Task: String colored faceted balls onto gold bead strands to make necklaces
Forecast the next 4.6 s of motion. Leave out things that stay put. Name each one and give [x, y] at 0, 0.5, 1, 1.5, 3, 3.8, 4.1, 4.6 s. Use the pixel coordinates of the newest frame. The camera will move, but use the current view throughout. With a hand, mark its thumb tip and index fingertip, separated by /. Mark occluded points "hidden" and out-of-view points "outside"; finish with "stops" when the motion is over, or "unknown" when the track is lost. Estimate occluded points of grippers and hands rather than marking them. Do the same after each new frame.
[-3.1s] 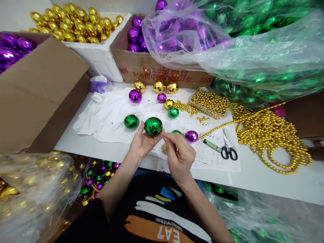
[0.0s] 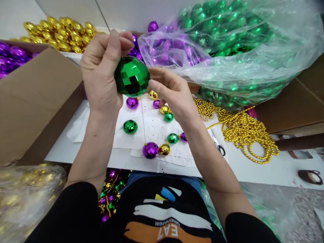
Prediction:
large green faceted ball: [132, 76] [140, 126] [157, 123] [149, 124] [156, 127] stops
long thin threading needle: [104, 18] [136, 49] [161, 19] [200, 84] [184, 121] [178, 97] [165, 83] [194, 79]
gold bead strand with colored balls: [173, 138] [173, 142] [178, 142] [173, 145] stops
small gold spacer bead: hidden hidden hidden hidden [175, 107] [182, 105] [186, 104] hidden
left hand: [117, 36]/[130, 46] [135, 63]/[137, 61] [165, 123]/[166, 120] [157, 118]/[156, 122] [173, 108]/[176, 106] [186, 97]/[189, 101] [179, 90]/[182, 85] [184, 123]/[187, 117]
right hand: [147, 76]/[143, 70] [138, 93]/[140, 96] [162, 48]/[161, 65] [214, 78]/[211, 85] [191, 132]/[187, 131] [184, 109]/[180, 108] [189, 102]/[185, 107] [203, 99]/[199, 102]

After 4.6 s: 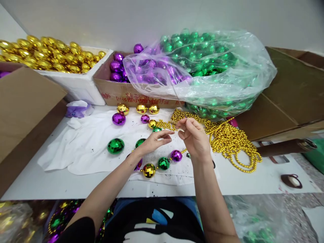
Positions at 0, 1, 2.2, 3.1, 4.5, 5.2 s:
large gold faceted ball: [154, 109] [154, 109] [152, 107] [134, 124] [144, 134] [146, 135]
long thin threading needle: [175, 101] hidden [175, 138] [152, 149] [151, 146] [153, 143]
left hand: [171, 140]/[174, 134] [164, 140]/[166, 131] [154, 102]/[154, 103] [122, 122]/[139, 121] [132, 130]/[148, 129] [135, 131]/[150, 129]
right hand: [185, 120]/[182, 122] [225, 129]/[225, 133] [182, 148]/[181, 151] [161, 163]/[161, 167] [159, 153]/[154, 150] [157, 150]/[152, 145]

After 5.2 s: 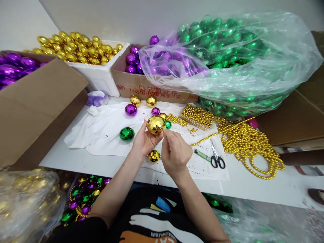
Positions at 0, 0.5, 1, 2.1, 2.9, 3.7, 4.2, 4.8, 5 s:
large gold faceted ball: [156, 126] [154, 125] [151, 125] [150, 126] [149, 125] [147, 126] [142, 127] stops
long thin threading needle: [163, 130] [162, 131] [160, 130] [159, 131] [158, 132] [157, 131] [150, 132] stops
left hand: [146, 120]/[160, 121] [145, 120]/[159, 120] [141, 121]/[155, 120] [140, 122]/[154, 121] [138, 123]/[152, 119] [136, 123]/[150, 120] [130, 123]/[145, 120] stops
right hand: [166, 137]/[161, 131] [165, 137]/[160, 131] [165, 135]/[162, 132] [163, 136]/[158, 132] [160, 138]/[156, 133] [160, 135]/[156, 131] [155, 139]/[149, 135] [151, 140]/[146, 134] [150, 139]/[146, 134]

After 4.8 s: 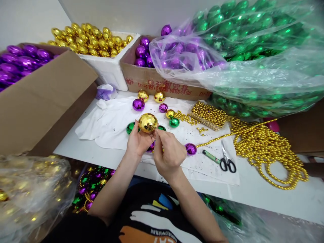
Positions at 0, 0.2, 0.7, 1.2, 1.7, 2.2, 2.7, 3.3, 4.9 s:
large gold faceted ball: [148, 124] [148, 123] [148, 123] [147, 123] [146, 122] [147, 122] [147, 122] [154, 122] [180, 134]
long thin threading needle: [155, 130] [155, 129] [156, 128] [153, 131] [154, 133] [157, 132] [156, 129] [159, 129] [192, 93]
left hand: [137, 120]/[151, 117] [137, 120]/[151, 117] [137, 120]/[151, 117] [135, 120]/[151, 119] [135, 119]/[151, 119] [135, 119]/[151, 118] [136, 118]/[151, 117] [144, 117]/[156, 117] unknown
right hand: [158, 137]/[154, 131] [158, 136]/[154, 130] [159, 134]/[154, 130] [158, 137]/[152, 134] [157, 139]/[153, 140] [161, 135]/[155, 140] [160, 131]/[154, 137] [162, 131]/[159, 136] [192, 111]/[183, 116]

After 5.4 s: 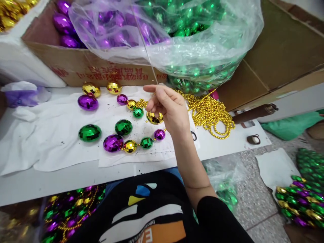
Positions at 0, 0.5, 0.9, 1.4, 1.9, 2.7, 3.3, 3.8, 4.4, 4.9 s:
large gold faceted ball: [155, 116] [144, 123] [143, 129] [142, 131] stops
large green faceted ball: [90, 133] [90, 133] [90, 133] [90, 133] [90, 133] [90, 133] [90, 133] [96, 132] [104, 113] [119, 115]
long thin threading needle: [146, 51] [132, 15] [229, 5] [174, 88] [165, 104] [147, 119] [147, 119] [145, 122] [161, 99] hidden
small gold spacer bead: hidden hidden hidden hidden [158, 107] [132, 105] [131, 108] [142, 120] [162, 122] [215, 79]
right hand: [156, 83]/[142, 89] [147, 71]/[129, 84] [212, 76]/[200, 66] [185, 111]/[181, 109] [177, 116]/[172, 112] [163, 129]/[159, 126] [162, 130]/[158, 127] [152, 131]/[153, 131] [158, 126]/[158, 117] [209, 82]/[215, 70]

